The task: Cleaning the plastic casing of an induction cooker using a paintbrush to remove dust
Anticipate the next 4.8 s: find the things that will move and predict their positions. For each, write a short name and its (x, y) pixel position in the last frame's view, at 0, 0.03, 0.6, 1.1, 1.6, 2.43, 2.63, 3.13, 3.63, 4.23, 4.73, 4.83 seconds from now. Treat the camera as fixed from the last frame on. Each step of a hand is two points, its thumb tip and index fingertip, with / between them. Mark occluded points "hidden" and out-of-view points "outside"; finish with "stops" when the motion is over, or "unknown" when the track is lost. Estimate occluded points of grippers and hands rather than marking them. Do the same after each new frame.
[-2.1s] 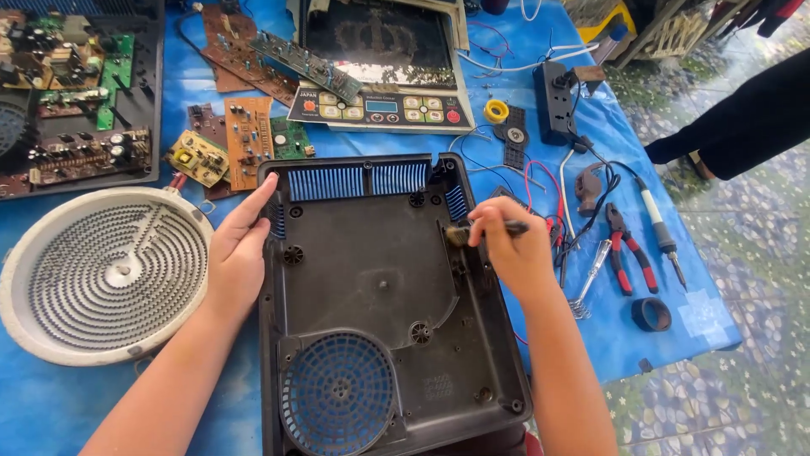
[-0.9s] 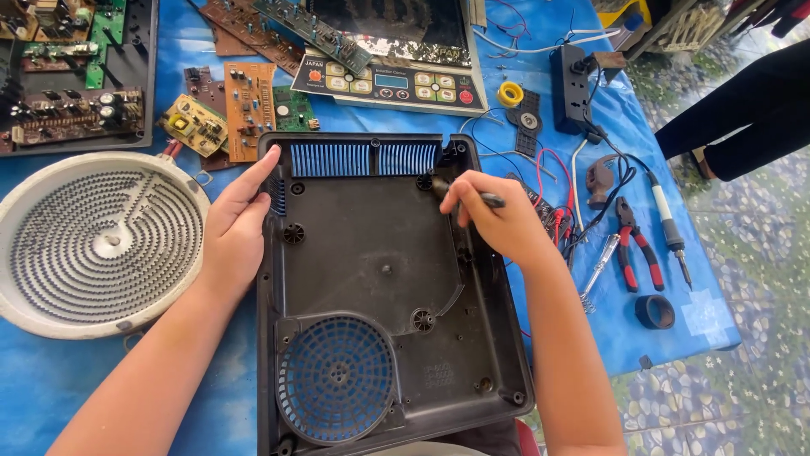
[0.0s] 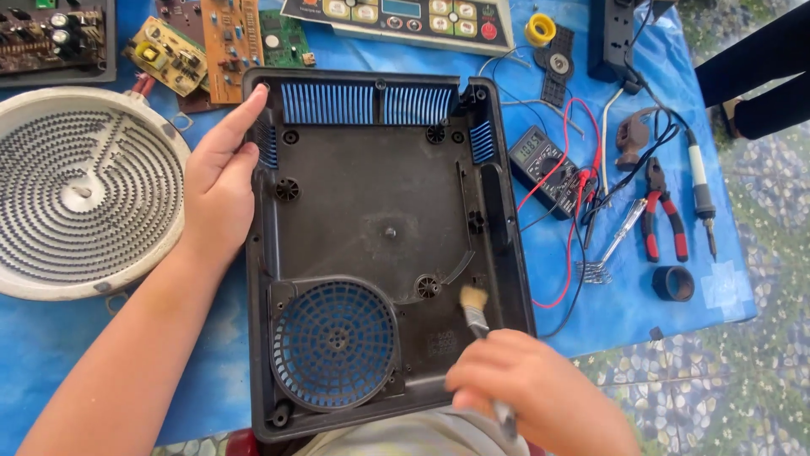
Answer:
black plastic cooker casing: (385, 247) (386, 245) (389, 226) (389, 226) (388, 235) (213, 255) (232, 309) (398, 342) (416, 352) (385, 277) (372, 246) (373, 245)
black-handled paintbrush: (487, 352) (484, 359) (485, 368) (456, 328) (661, 298) (614, 289) (539, 288) (600, 291) (615, 305) (557, 234) (549, 245) (603, 277)
left hand: (251, 148)/(260, 95) (251, 147)/(258, 95) (361, 377)/(370, 308) (381, 414)/(374, 361) (368, 389)/(365, 414) outside outside (181, 450)/(207, 400) (250, 429)/(260, 386) (217, 345)/(203, 289) (195, 321)/(199, 272) (186, 343)/(195, 300)
right hand: (470, 391)/(465, 392) (470, 411)/(459, 408) (496, 380)/(466, 404) (459, 336)/(447, 366) (750, 312)/(679, 274) (650, 248)/(607, 191) (547, 235)/(492, 197) (573, 263)/(547, 242) (578, 290)/(560, 281) (533, 219)/(515, 230) (520, 221)/(526, 215) (585, 237)/(563, 233)

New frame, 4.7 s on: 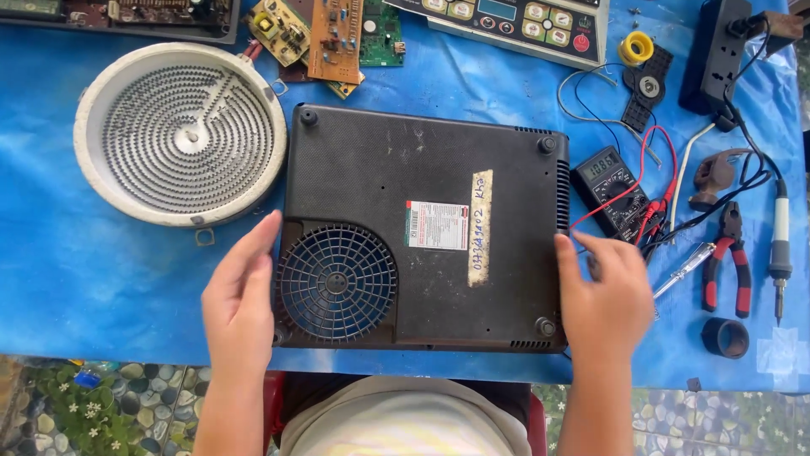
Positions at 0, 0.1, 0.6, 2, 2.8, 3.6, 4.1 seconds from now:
black-handled paintbrush: (595, 269) (645, 312) (524, 324) (591, 330) (515, 406) (487, 389) (526, 368)
left hand: (261, 260)/(272, 218) (252, 276)/(266, 241) (416, 321)/(418, 285) (449, 283)/(442, 218) (390, 253)/(397, 200) (377, 270)/(384, 240) (379, 271)/(384, 239)
right hand: (571, 239)/(578, 235) (635, 269)/(613, 260) (587, 372)/(527, 351) (568, 370)/(569, 336) (535, 429)/(497, 411) (500, 408)/(489, 427) (541, 421)/(530, 395)

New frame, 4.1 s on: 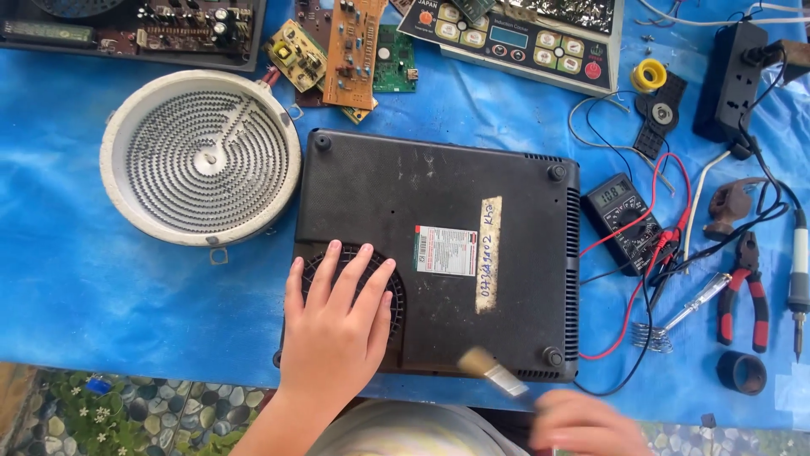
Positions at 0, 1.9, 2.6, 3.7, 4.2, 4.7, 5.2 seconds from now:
black-handled paintbrush: (532, 400) (629, 380) (619, 355) (620, 411) (643, 346) (673, 294) (633, 248)
left hand: (385, 298)/(391, 266) (383, 299)/(388, 270) (379, 303)/(388, 269) (381, 303)/(388, 271) (381, 302)/(384, 273) (381, 301)/(384, 273) (398, 314)/(390, 280)
right hand: outside/(536, 429) (691, 436)/(669, 415) (650, 425)/(645, 397) (682, 426)/(628, 420) (732, 399)/(662, 379) (705, 303)/(643, 305) (670, 249)/(616, 273)

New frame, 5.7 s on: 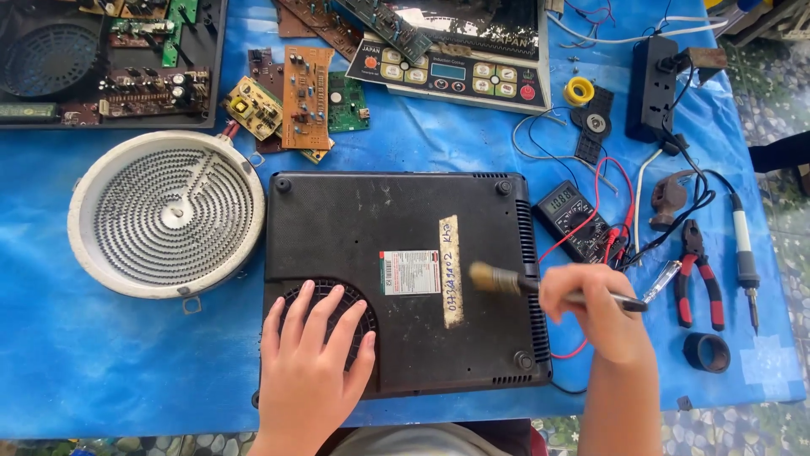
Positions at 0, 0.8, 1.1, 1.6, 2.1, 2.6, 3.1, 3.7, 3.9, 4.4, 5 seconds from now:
black-handled paintbrush: (551, 289) (506, 329) (427, 387) (481, 312) (387, 247) (284, 230) (285, 250) (281, 245) (275, 285) (262, 340) (306, 390)
left hand: (370, 337)/(362, 308) (365, 332)/(361, 309) (353, 331)/(361, 306) (345, 337)/(358, 315) (346, 336)/(356, 314) (349, 338)/(353, 314) (348, 337)/(351, 311) (363, 348)/(367, 337) (365, 367)/(372, 348) (390, 400)/(399, 378) (390, 432)/(395, 423)
right hand: (594, 275)/(549, 305) (504, 344)/(473, 327) (423, 414)/(400, 385) (477, 334)/(472, 329) (376, 268)/(375, 263) (275, 237)/(272, 231) (274, 261)/(284, 264) (262, 267)/(292, 282) (250, 296)/(292, 323) (235, 369)/(297, 364) (296, 413)/(320, 425)

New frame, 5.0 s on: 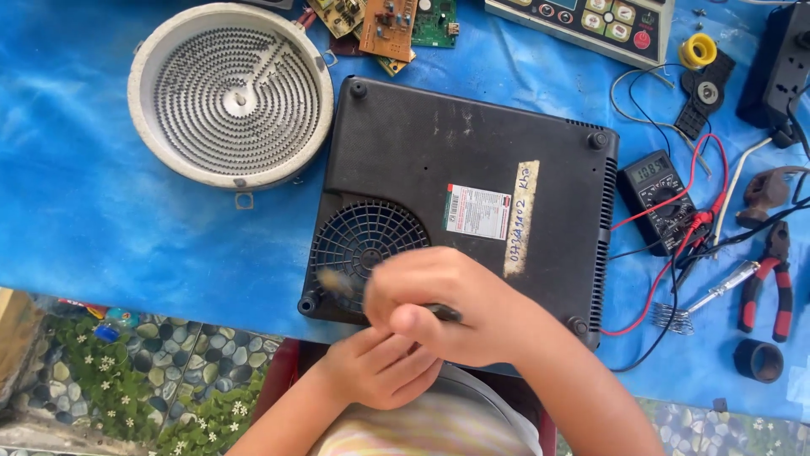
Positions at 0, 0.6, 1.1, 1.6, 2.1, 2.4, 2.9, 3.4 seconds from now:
black-handled paintbrush: (386, 296) (373, 362) (500, 333) (553, 345) (421, 394) (417, 399) (508, 389) (567, 409)
left hand: (431, 365)/(435, 358) (421, 410)/(426, 389) (441, 356)/(447, 346) (390, 317)/(390, 281) (364, 317)/(379, 294) (350, 312)/(375, 289) (349, 309)/(374, 288) (355, 313)/(378, 291)
right hand: (386, 314)/(387, 338) (377, 388)/(389, 381) (556, 380)/(520, 382) (586, 400)/(554, 407) (430, 417)/(434, 432) (415, 409)/(408, 404) (488, 426)/(490, 431) (556, 441)/outside

